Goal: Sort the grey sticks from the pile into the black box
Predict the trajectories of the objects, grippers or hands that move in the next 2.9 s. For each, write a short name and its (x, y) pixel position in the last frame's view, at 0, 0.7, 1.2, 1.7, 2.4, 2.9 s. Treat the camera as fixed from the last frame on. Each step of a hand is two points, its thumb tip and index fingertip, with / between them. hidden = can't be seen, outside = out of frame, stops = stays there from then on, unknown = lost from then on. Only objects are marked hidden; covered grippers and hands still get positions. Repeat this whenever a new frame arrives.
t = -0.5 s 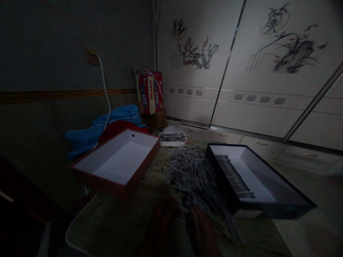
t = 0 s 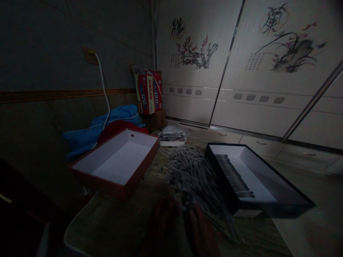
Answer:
bunch of grey sticks: (180, 206) (179, 206) (174, 205) (168, 204) stops
right hand: (192, 213)/(186, 214) (192, 215)/(185, 212) (196, 215)/(193, 211) (196, 204)/(191, 201) (189, 195)/(190, 197) (188, 191)/(185, 194)

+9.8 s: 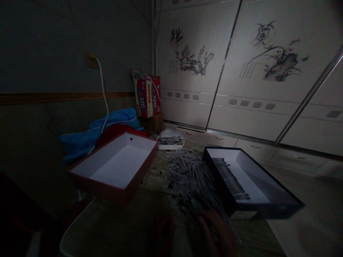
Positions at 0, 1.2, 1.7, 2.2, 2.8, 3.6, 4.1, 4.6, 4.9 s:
bunch of grey sticks: (190, 216) (165, 210) (164, 207) (174, 216) (174, 212) (175, 211) (176, 214) (179, 212) (179, 213)
left hand: (174, 219)/(176, 213) (162, 209)/(159, 204) (165, 208)/(164, 205) (170, 218)/(170, 215) (172, 210)/(173, 210) (173, 209)/(173, 211) (166, 206)/(170, 202) (177, 211)/(179, 211) (174, 207)/(180, 208)

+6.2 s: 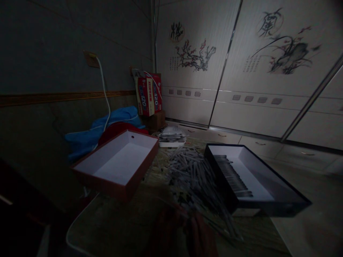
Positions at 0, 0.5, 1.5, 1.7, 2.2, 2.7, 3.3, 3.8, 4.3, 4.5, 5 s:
bunch of grey sticks: (181, 210) (180, 211) (180, 210) (180, 210) (180, 212) (175, 211) (167, 206) (184, 207) (183, 212) (183, 215) (187, 219)
right hand: (192, 221)/(186, 223) (193, 221)/(186, 225) (191, 224)/(185, 221) (191, 224)/(185, 227) (190, 225)/(185, 226) (193, 227)/(193, 219) (190, 217)/(182, 212) (199, 217)/(196, 210) (199, 217)/(195, 211) (196, 220)/(193, 214) (197, 230)/(187, 218)

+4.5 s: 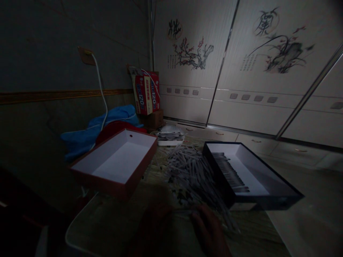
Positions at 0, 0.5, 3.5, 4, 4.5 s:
left hand: (168, 215)/(174, 213) (172, 222)/(178, 222) unknown
right hand: (195, 216)/(192, 210) (196, 225)/(186, 215) unknown

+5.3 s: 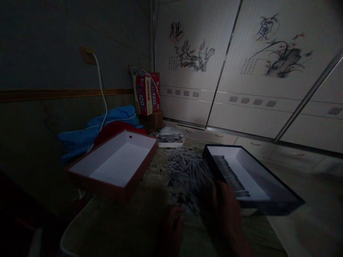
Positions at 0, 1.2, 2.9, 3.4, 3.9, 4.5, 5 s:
bunch of grey sticks: (213, 190) (216, 213) (175, 208) (172, 205) (175, 206) stops
left hand: (181, 214)/(184, 213) (179, 211)/(178, 208) (173, 204)/(176, 211) (170, 204)/(169, 204) (169, 207)/(169, 207) (170, 209)/(168, 207) (170, 210)/(170, 207)
right hand: (213, 189)/(212, 186) (218, 229)/(214, 224) unknown

